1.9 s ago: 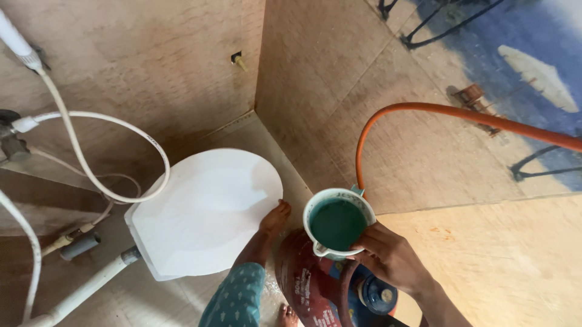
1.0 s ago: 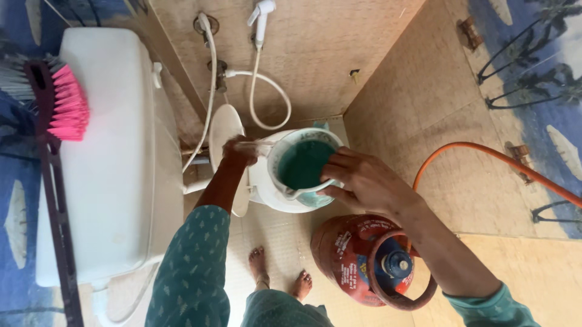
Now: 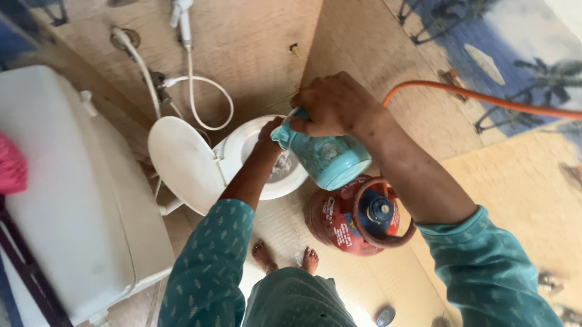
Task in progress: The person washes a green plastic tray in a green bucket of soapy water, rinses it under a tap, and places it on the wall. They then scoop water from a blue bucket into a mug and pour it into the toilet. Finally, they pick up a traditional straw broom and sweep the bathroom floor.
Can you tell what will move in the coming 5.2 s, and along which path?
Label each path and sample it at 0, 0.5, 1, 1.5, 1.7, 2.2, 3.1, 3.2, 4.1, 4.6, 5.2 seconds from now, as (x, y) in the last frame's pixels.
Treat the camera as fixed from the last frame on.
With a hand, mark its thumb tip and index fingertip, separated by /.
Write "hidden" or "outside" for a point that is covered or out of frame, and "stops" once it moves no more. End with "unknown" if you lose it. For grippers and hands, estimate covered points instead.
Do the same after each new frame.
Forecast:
light teal plastic mug: (326, 154) (375, 189) (496, 315) outside outside outside outside outside outside outside outside
left hand: (293, 138)/(291, 133) (362, 159)/(353, 158) (487, 285)/(484, 273) outside outside outside outside outside outside outside outside
right hand: (295, 127)/(305, 115) (391, 209)/(392, 195) outside outside outside outside outside outside outside outside outside

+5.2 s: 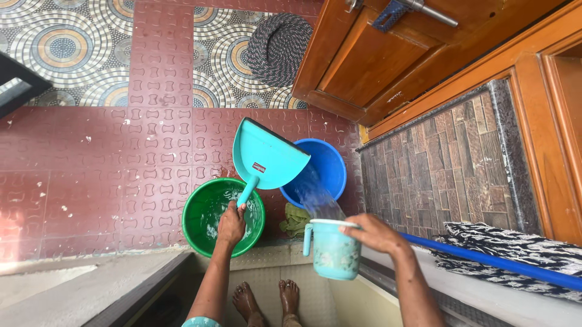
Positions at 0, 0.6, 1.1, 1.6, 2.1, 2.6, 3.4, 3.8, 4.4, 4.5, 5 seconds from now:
light teal plastic mug: (336, 248) (287, 213) (230, 220) (243, 209) (274, 214) (332, 225) (288, 232) (271, 228) stops
blue plastic bucket: (315, 174) (315, 174) (315, 174) (315, 174) (315, 174) (315, 174) (315, 174) (315, 174) (315, 187) (315, 198) outside
turquoise dustpan: (266, 159) (219, 176) (190, 191) (185, 193) (200, 204) (230, 196) (248, 164) (248, 169) stops
left hand: (244, 204)/(238, 209) (212, 228)/(213, 237) (193, 236)/(196, 240) (189, 241)/(194, 245) (204, 258)/(208, 262) (227, 244)/(231, 252) (252, 186)/(255, 192) (255, 181)/(250, 188) (247, 235)/(245, 236) (248, 243)/(243, 239) outside
right hand: (341, 229)/(343, 228) (298, 222)/(301, 206) (227, 220)/(236, 213) (243, 223)/(241, 222) (274, 237)/(275, 232) (336, 202)/(338, 203) (291, 249)/(288, 246) (299, 216)/(306, 202) (322, 211)/(323, 206) (322, 221)/(322, 215) outside

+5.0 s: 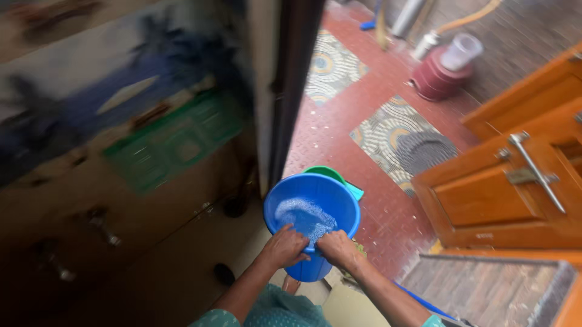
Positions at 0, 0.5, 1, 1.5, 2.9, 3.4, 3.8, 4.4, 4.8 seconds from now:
blue plastic bucket: (311, 221) outside outside outside hidden hidden outside (139, 311) (234, 250)
left hand: (307, 257)/(305, 243) outside outside unknown
right hand: (324, 253)/(325, 251) (171, 317)/(153, 308) outside outside outside outside outside (205, 272)/(205, 253) (277, 247)/(287, 232)

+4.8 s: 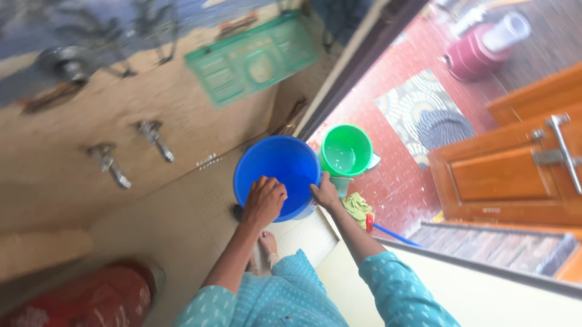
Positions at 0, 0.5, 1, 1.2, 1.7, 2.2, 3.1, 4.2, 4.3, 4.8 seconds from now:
blue plastic bucket: (277, 178) (374, 168) (429, 177) (420, 186) (404, 188) (389, 181) stops
left hand: (285, 196)/(282, 194) (345, 200)/(346, 196) (398, 197)/(402, 188) (399, 189)/(403, 182) (375, 178)/(378, 173) (373, 175)/(374, 171) (271, 179)/(265, 171) (216, 91)/(221, 89) (214, 91)/(223, 90) (212, 93)/(213, 91)
right hand: (311, 184)/(321, 173) (376, 205)/(384, 208) (411, 206)/(416, 215) (410, 206)/(412, 215) (393, 203)/(391, 205) (376, 190)/(376, 188) (270, 168)/(266, 168) (263, 109)/(254, 107) (266, 105)/(257, 99) (255, 87)/(244, 62)

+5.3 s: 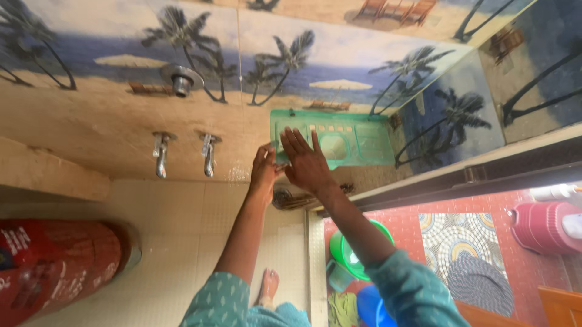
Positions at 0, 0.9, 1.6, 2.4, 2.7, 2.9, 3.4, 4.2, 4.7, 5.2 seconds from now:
left hand: (273, 151)/(278, 149) (277, 152)/(277, 155) (296, 118)/(268, 120) (271, 133)/(261, 137) (264, 149)/(263, 154) (270, 155)/(275, 163) (273, 146)/(280, 163) stops
right hand: (285, 171)/(283, 139) (368, 159)/(359, 167) (367, 160)/(357, 170) (353, 181)/(346, 178) (349, 182)/(340, 180) (347, 174)/(336, 175) (357, 159)/(345, 166) stops

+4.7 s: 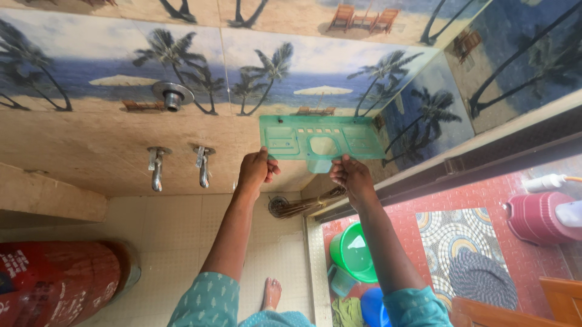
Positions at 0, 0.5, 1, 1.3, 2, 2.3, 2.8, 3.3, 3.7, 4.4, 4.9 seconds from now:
straw broom: (307, 204) (307, 204) (307, 204) (307, 204) (300, 204) (285, 216) (129, 294) outside outside outside outside
red gas cylinder: (62, 282) (62, 282) (62, 282) (62, 282) (62, 282) (62, 282) (62, 282) (62, 282) (62, 282) (60, 272) (106, 234)
left hand: (264, 149)/(275, 165) (263, 148)/(274, 165) (267, 173)/(274, 180) (275, 195)/(278, 200) (275, 235)/(275, 239) (252, 242)/(252, 245) (172, 300)/(162, 283) outside outside outside outside
right hand: (347, 157)/(336, 164) (344, 157)/(334, 164) (332, 174)/(325, 172) (321, 187)/(316, 187) (331, 203)/(332, 196) (305, 219)/(307, 213) (178, 278)/(185, 288) outside outside outside (69, 215)/(86, 218)

